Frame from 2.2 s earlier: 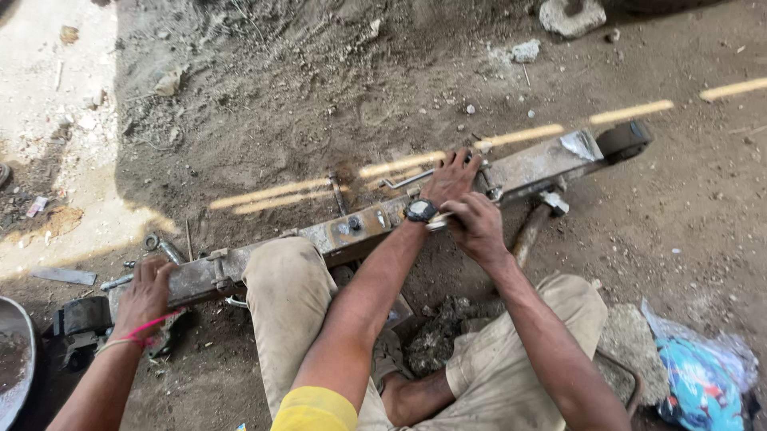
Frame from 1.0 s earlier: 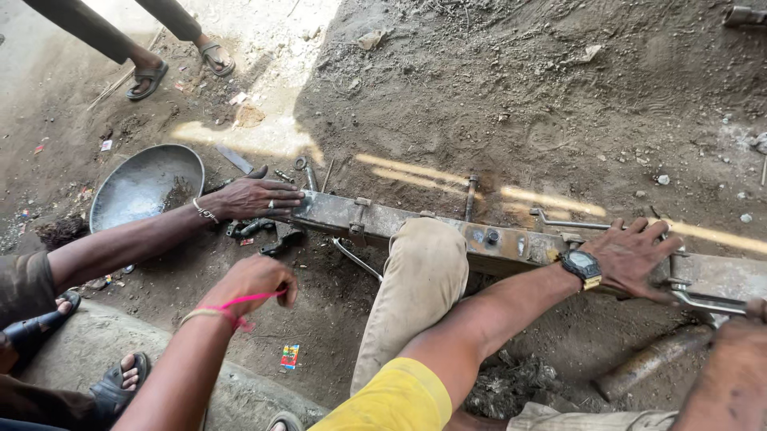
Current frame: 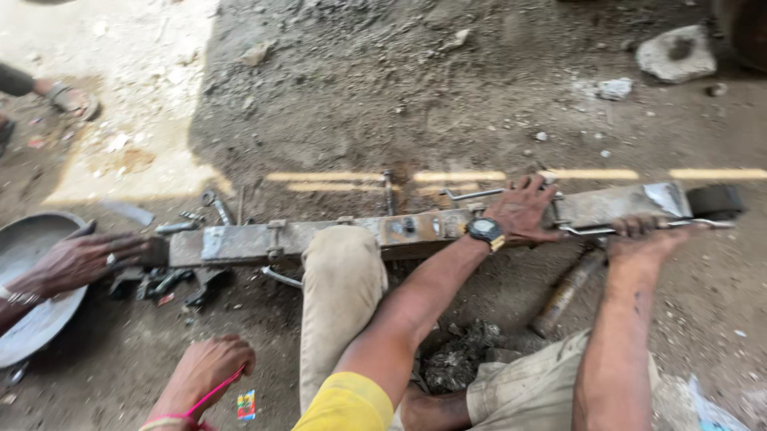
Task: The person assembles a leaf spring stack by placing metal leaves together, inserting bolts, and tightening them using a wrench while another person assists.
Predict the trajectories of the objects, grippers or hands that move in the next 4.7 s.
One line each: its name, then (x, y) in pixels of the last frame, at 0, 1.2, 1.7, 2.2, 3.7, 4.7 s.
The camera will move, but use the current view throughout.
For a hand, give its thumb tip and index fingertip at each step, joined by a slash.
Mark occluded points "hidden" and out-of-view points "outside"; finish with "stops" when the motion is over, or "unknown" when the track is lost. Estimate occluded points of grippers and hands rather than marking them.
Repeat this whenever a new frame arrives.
long silver ring spanner: (647, 226) (521, 245) (644, 215) (637, 214) (652, 213) (635, 217)
left hand: (560, 242)/(552, 185) (545, 235)/(537, 179) (554, 234)/(542, 180) (553, 239)/(544, 182) (568, 236)/(552, 179) (573, 231)/(560, 181)
right hand: (714, 231)/(661, 232) (514, 234)/(516, 238) (705, 218)/(653, 213) (661, 212)/(622, 214) (725, 217)/(673, 214) (608, 204)/(601, 204)

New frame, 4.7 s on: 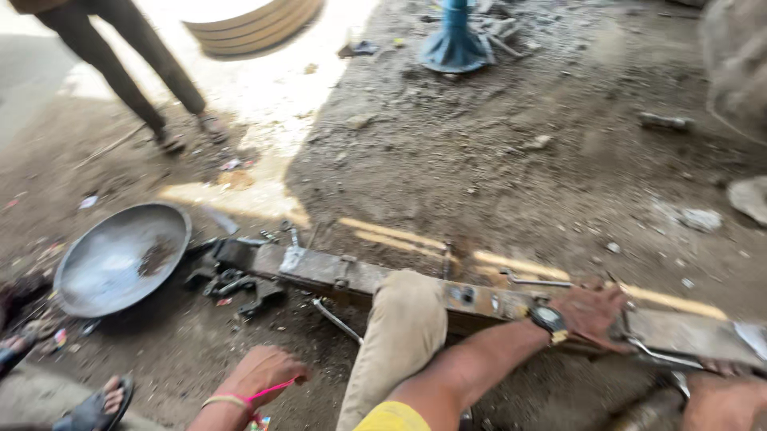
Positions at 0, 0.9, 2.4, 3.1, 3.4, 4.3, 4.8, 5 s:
long silver ring spanner: (701, 365) (727, 368) (606, 340) (560, 338) (569, 360) (563, 339) (633, 369) (716, 366)
left hand: (626, 358)/(621, 303) (618, 354)/(610, 299) (600, 344)/(609, 297) (557, 290)/(522, 291) (561, 285)/(526, 291) (566, 286)/(542, 278) stops
right hand: (671, 341)/(664, 339) (715, 357)/(692, 355) (586, 333)/(589, 338) (504, 334)/(516, 333) (534, 359)/(555, 375) (511, 331)/(513, 324) (659, 378)/(645, 368) (741, 364)/(728, 364)

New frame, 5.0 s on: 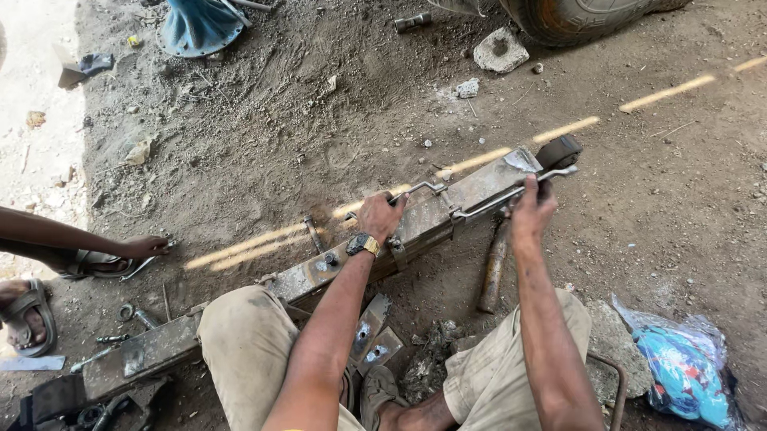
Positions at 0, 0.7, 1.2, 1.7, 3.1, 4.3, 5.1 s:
long silver ring spanner: (515, 192) (478, 223) (420, 249) (463, 237) (420, 284) (441, 231) (500, 197)
right hand: (525, 181)/(521, 185) (494, 219)/(482, 224) (423, 251)/(421, 242) (465, 239)/(464, 235) (409, 282)/(410, 281) (460, 216)/(452, 221) (497, 202)/(497, 198)

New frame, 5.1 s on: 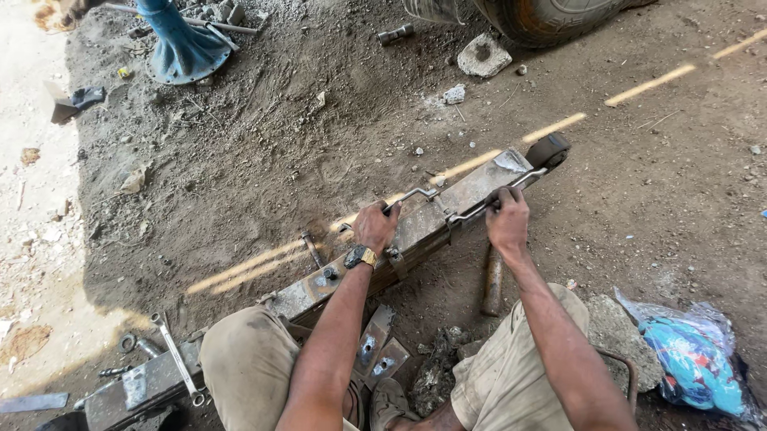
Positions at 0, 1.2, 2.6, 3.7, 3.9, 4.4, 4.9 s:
long silver ring spanner: (497, 198) (424, 340) (435, 335) stops
offset silver ring spanner: (388, 207) (397, 205) (392, 156) (335, 297) (352, 297) (364, 293) (375, 289)
long steel clamp bolt: (440, 206) (440, 206) (420, 162) (382, 287) (388, 300) (396, 270) (409, 281)
small steel nut: hidden hidden hidden (411, 290) (406, 302) (397, 323) (416, 314)
left hand: (401, 204)/(388, 212) (415, 209)/(403, 217) (403, 146)/(396, 157) (363, 281)/(352, 277) (375, 290)/(368, 278) (400, 274)/(386, 264) (419, 272)/(411, 261)
right hand: (493, 203)/(493, 198) (431, 314)/(423, 310) (449, 198)/(457, 195) (419, 293)/(415, 276) (390, 304)/(391, 287) (406, 302)/(397, 301) (438, 296)/(441, 280)

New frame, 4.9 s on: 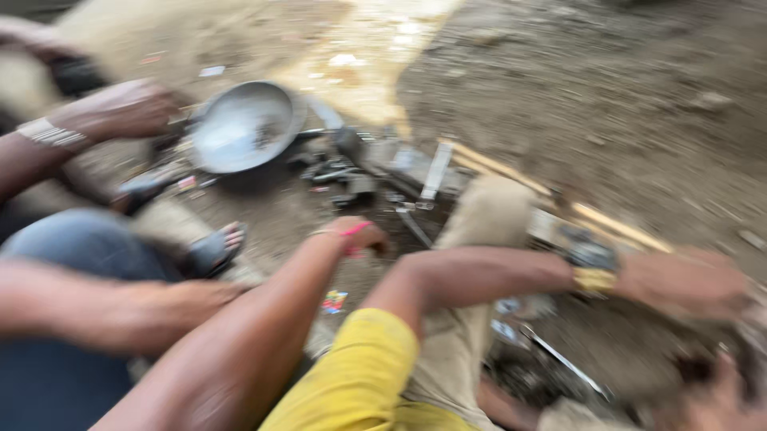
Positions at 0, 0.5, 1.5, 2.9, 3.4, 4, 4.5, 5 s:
long silver ring spanner: (566, 363) (566, 363) (566, 363) (566, 363) (575, 353) (626, 354) (623, 343) (628, 349)
offset silver ring spanner: (665, 264) (665, 271) hidden (658, 215) (655, 203) (628, 196) (607, 228) (606, 210)
long steel clamp bolt: (690, 292) (702, 313) (687, 313) hidden hidden hidden hidden hidden
small steel nut: (643, 321) (721, 337) (704, 337) hidden hidden hidden hidden hidden
left hand: (699, 296)/(695, 282) (702, 286)/(666, 288) (694, 290)/(660, 289) (699, 227)/(675, 232) (672, 218)/(663, 213) (636, 204)/(636, 204) (641, 232)/(647, 233) (647, 225)/(648, 227)
right hand: (684, 331)/(701, 325) (714, 342)/(733, 331) (706, 337)/(710, 331) (611, 349)/(621, 363) (546, 337)/(545, 335) (630, 350)/(631, 342) (633, 331)/(633, 324) (641, 343)/(636, 334)

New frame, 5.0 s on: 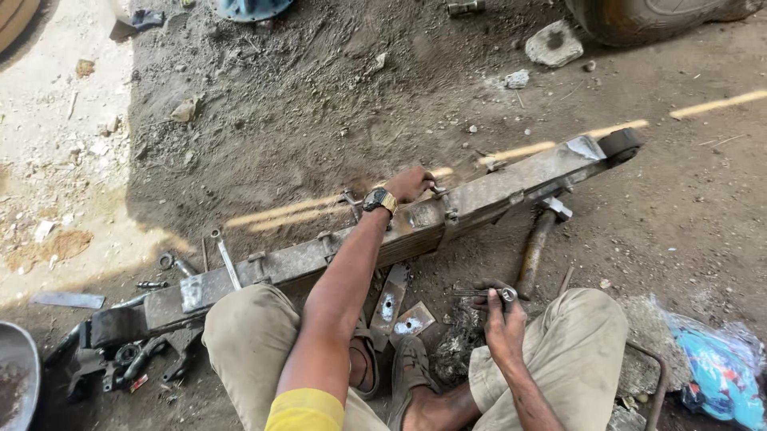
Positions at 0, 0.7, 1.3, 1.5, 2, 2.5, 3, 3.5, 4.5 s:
long silver ring spanner: (491, 291) (519, 234) (488, 216) (488, 214) (488, 208) (479, 210) (472, 228) (438, 227) (417, 248)
left hand: (433, 184)/(435, 184) (425, 192)/(406, 194) (418, 189)/(399, 201) (420, 189)/(397, 202) (419, 187)/(397, 202) (419, 190)/(398, 202) (417, 191)/(396, 205) (419, 187)/(398, 196) (419, 189)/(399, 204)
right hand: (493, 291)/(486, 283) (522, 205)/(500, 210) (484, 186)/(472, 198) (482, 183)/(472, 197) (478, 184)/(472, 186) (630, 165)/(544, 160) (592, 107)/(496, 141) (393, 236)/(387, 249) (375, 261)/(378, 257)

